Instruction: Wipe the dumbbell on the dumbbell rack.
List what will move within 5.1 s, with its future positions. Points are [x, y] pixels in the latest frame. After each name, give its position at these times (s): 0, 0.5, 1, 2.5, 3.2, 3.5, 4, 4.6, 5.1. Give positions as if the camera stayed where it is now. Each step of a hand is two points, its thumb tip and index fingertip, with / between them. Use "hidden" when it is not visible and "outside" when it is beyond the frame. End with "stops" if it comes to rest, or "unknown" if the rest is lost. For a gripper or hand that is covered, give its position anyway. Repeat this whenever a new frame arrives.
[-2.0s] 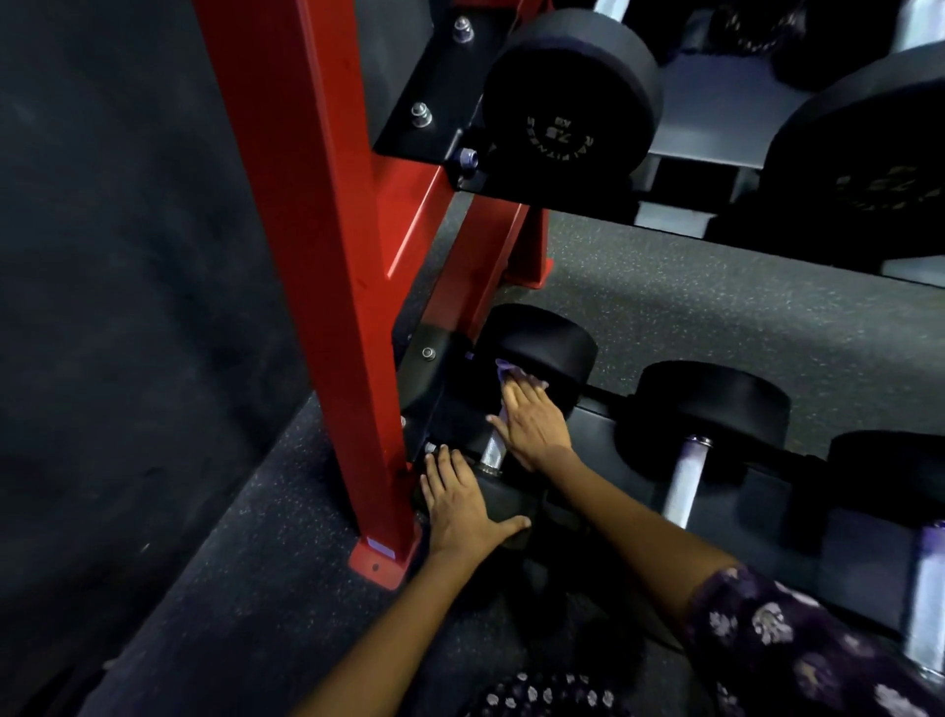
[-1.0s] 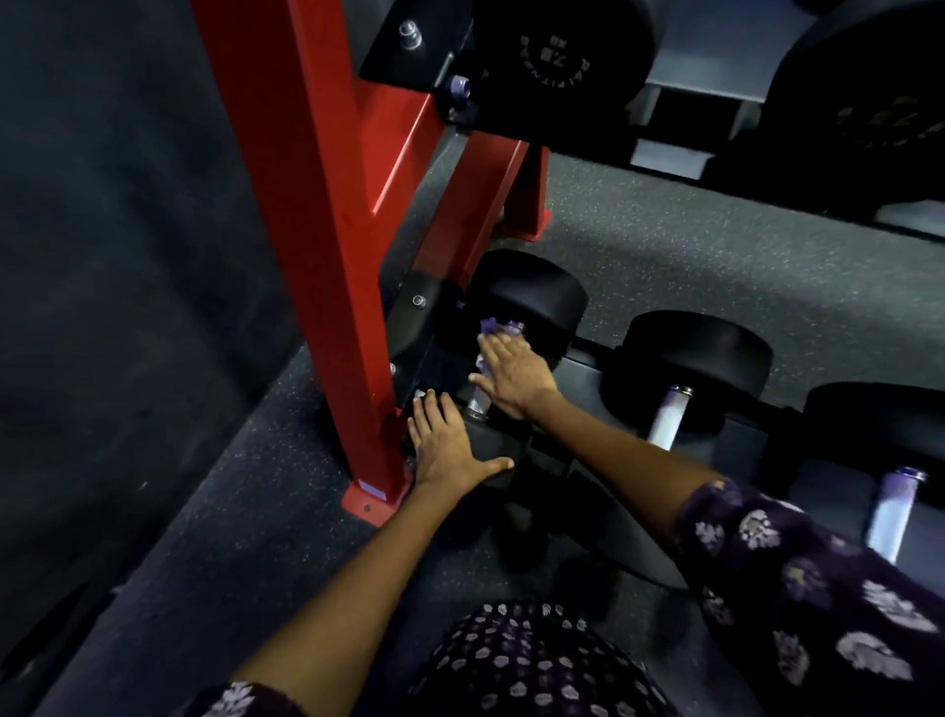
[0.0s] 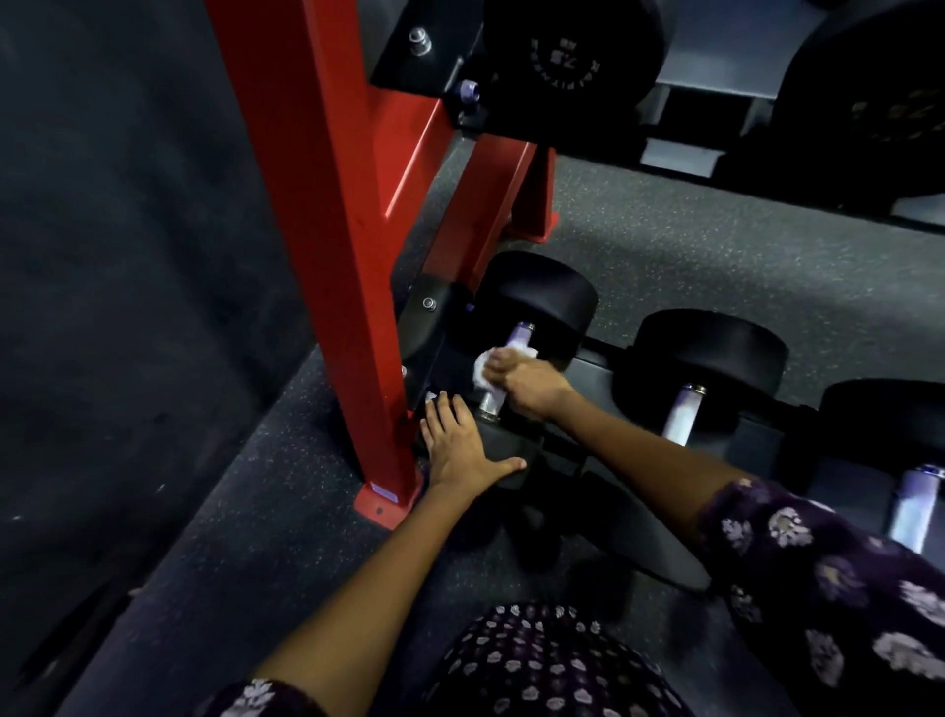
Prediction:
small white wipe: [489, 368] [477, 397] [495, 376] [486, 372] [676, 426] [675, 435] [674, 431] [685, 426] [655, 451]
left hand: [525, 458]/[450, 393] [526, 458]/[451, 392] [526, 458]/[451, 392] [525, 459]/[455, 395] [688, 494]/[627, 435] [686, 492]/[648, 450] [677, 492]/[638, 456] [674, 493]/[639, 460] [703, 512]/[627, 432]
right hand: [494, 385]/[484, 376] [495, 414]/[484, 403] [519, 381]/[511, 374] [496, 377]/[500, 387] [697, 437]/[696, 438] [688, 434]/[692, 439] [680, 453]/[683, 446] [697, 435]/[702, 445] [662, 466]/[663, 466]

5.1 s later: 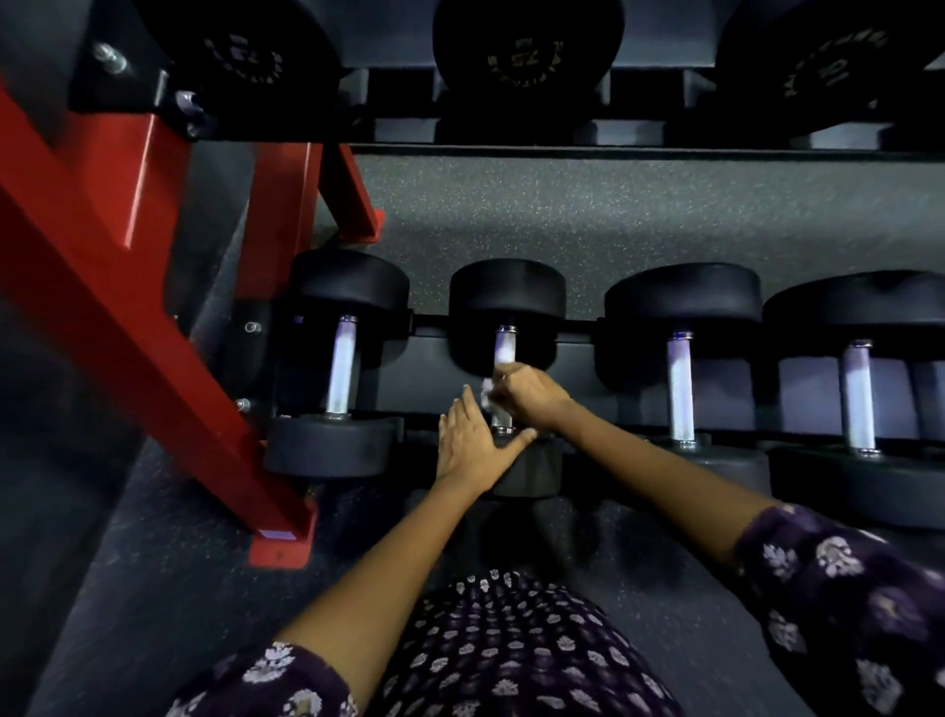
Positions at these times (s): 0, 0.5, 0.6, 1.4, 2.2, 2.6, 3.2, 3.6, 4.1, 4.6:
small white wipe: [489, 393] [505, 422] [490, 419] [478, 418] [520, 418] [518, 416] [505, 406] [511, 412] [508, 386] [518, 357]
left hand: [531, 429]/[459, 385] [543, 452]/[454, 407] [541, 450]/[454, 406] [539, 453]/[459, 413] [541, 452]/[461, 409] [541, 453]/[462, 409] [540, 453]/[472, 416] [540, 453]/[470, 414] [539, 450]/[473, 415] [548, 417]/[480, 367]
right hand: [496, 403]/[500, 404] [524, 424]/[515, 422] [505, 425]/[502, 424] [490, 423]/[497, 426] [530, 423]/[530, 412] [529, 427]/[527, 422] [520, 414]/[496, 408] [521, 422]/[500, 415] [516, 397]/[497, 399] [525, 363]/[521, 353]

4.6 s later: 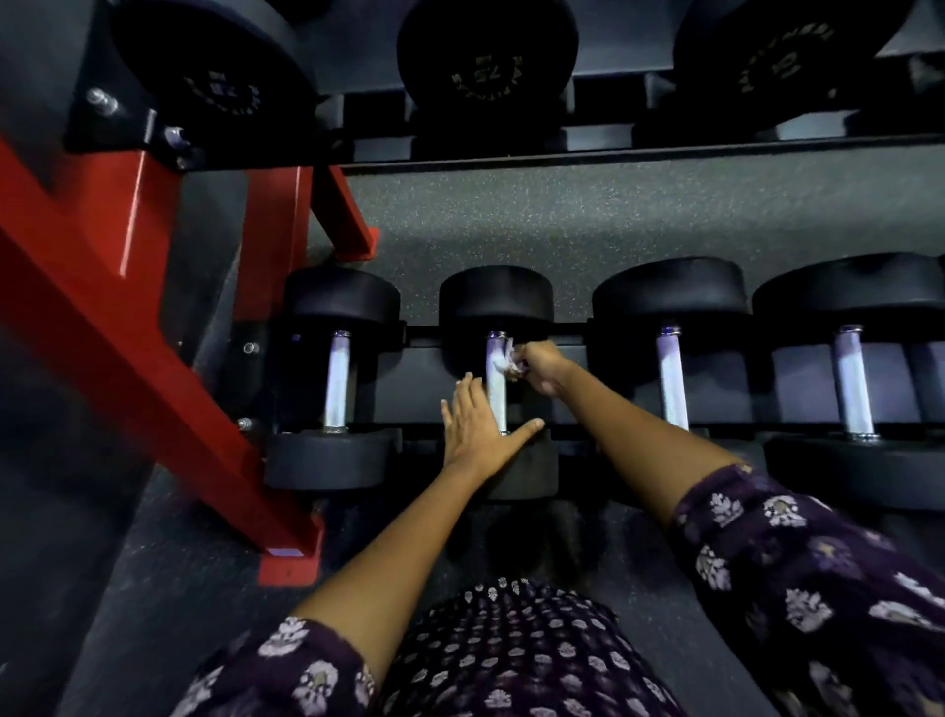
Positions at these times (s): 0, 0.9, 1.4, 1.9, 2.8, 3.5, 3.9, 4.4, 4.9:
small white wipe: [509, 362] [483, 383] [467, 357] [481, 363] [474, 407] [483, 423] [476, 371] [489, 423] [474, 426]
left hand: [540, 420]/[471, 373] [534, 430]/[460, 382] [534, 428]/[455, 388] [534, 429]/[457, 390] [534, 452]/[454, 402] [518, 470]/[465, 419] [505, 465]/[484, 433] [505, 468]/[483, 438] [505, 474]/[483, 427]
right hand: [517, 368]/[512, 358] [497, 379]/[490, 369] [494, 359]/[488, 351] [504, 387]/[493, 378] [504, 399]/[523, 404] [508, 420]/[508, 429] [506, 376]/[509, 383] [486, 420]/[482, 412] [498, 429]/[483, 430]

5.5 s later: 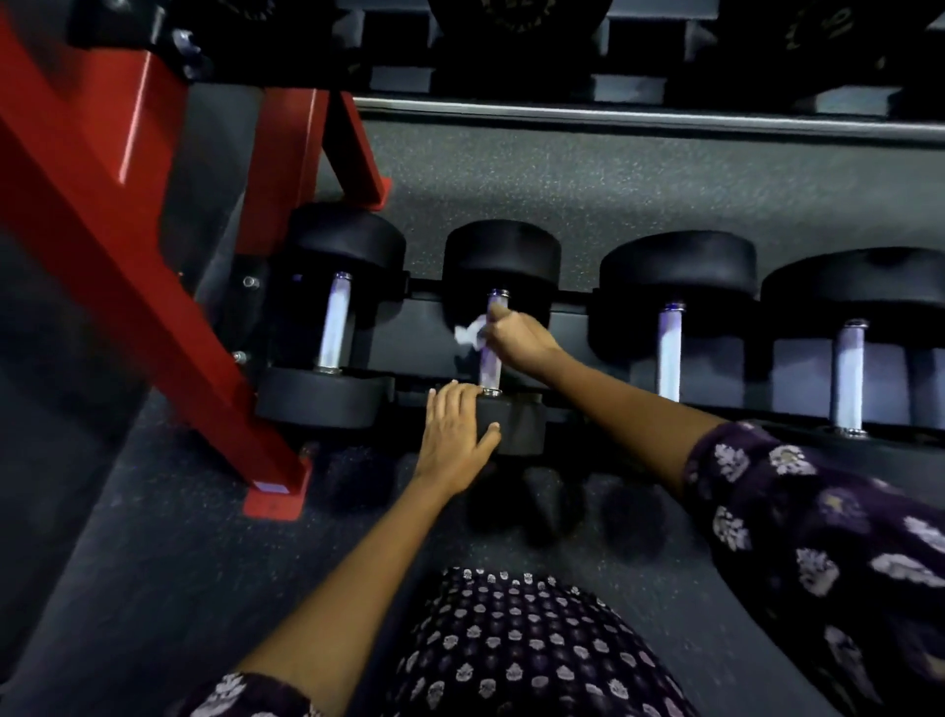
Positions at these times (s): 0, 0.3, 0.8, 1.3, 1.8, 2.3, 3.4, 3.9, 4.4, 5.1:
small white wipe: [472, 333] [477, 315] [492, 296] [516, 292] [512, 310] [513, 313] [684, 362] [663, 328] [655, 341] [656, 363]
left hand: [498, 418]/[475, 386] [513, 422]/[491, 402] [515, 409]/[493, 390] [514, 410]/[493, 392] [513, 417]/[492, 393] [514, 410]/[492, 394] [712, 447]/[684, 419] [706, 465]/[725, 440] [706, 473]/[726, 446] [725, 461]/[665, 411]
right hand: [490, 334]/[484, 331] [495, 329]/[487, 306] [501, 299]/[503, 307] [520, 289]/[507, 308] [519, 303]/[503, 301] [515, 313]/[507, 304] [692, 375]/[698, 382] [668, 340]/[672, 336] [662, 359]/[666, 357] [671, 382]/[665, 380]

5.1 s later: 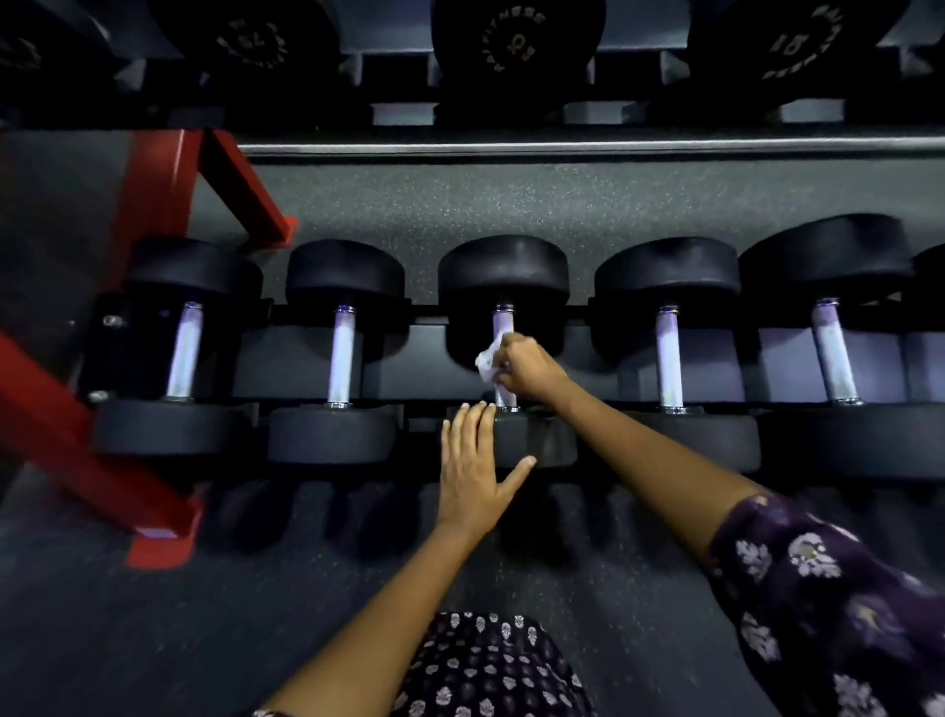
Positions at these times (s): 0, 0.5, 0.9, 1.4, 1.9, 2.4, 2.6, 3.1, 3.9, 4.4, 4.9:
small white wipe: [489, 362] [507, 396] [501, 398] [491, 394] [512, 402] [531, 399] [521, 397] [518, 379] [494, 331] [500, 352] [504, 340]
right hand: [502, 379]/[500, 378] [522, 395]/[531, 407] [503, 398]/[511, 403] [494, 391]/[511, 404] [513, 393]/[517, 405] [536, 397]/[522, 410] [520, 400]/[509, 406] [517, 386]/[520, 384] [502, 353]/[499, 352] [496, 353]/[506, 361] [507, 345]/[511, 354]

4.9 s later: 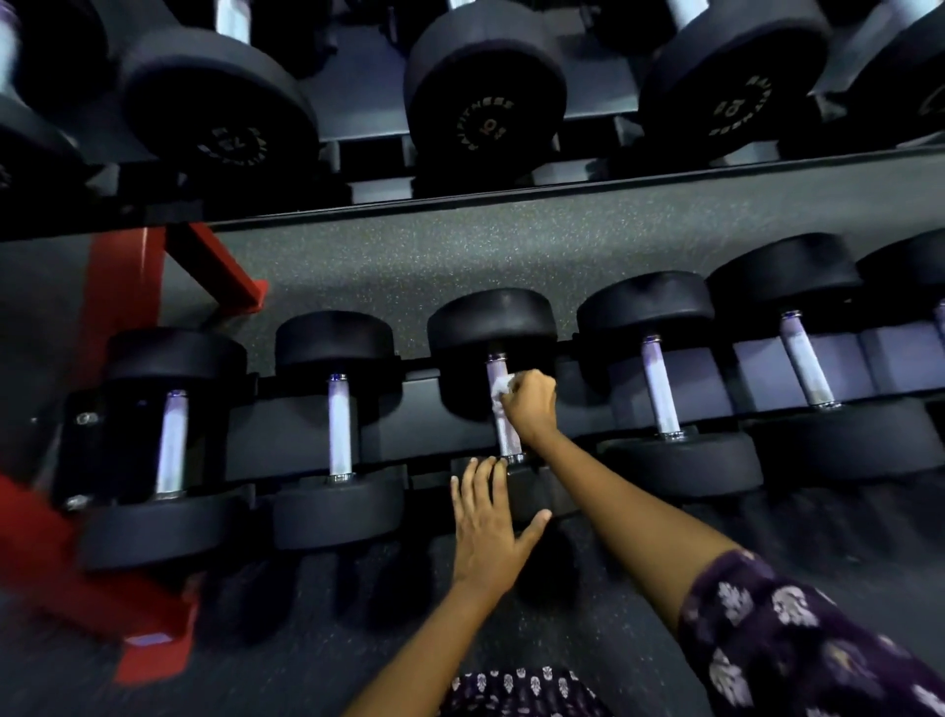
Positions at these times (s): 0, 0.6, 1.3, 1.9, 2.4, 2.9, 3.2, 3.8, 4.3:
small white wipe: [502, 389] [507, 387] [483, 395] [505, 423] [492, 393] [485, 403] [482, 412] hidden hidden
left hand: [543, 499]/[499, 465] [542, 499]/[498, 469] [541, 497]/[498, 472] [537, 489]/[495, 472] [535, 485]/[497, 484] [535, 485]/[497, 478] stops
right hand: [505, 394]/[511, 403] [505, 387]/[498, 402] [521, 378]/[501, 389] [531, 404]/[520, 407] [495, 399]/[501, 383] [499, 406]/[496, 392] [503, 422]/[506, 424] [520, 435]/[527, 433] [515, 437]/[500, 442]

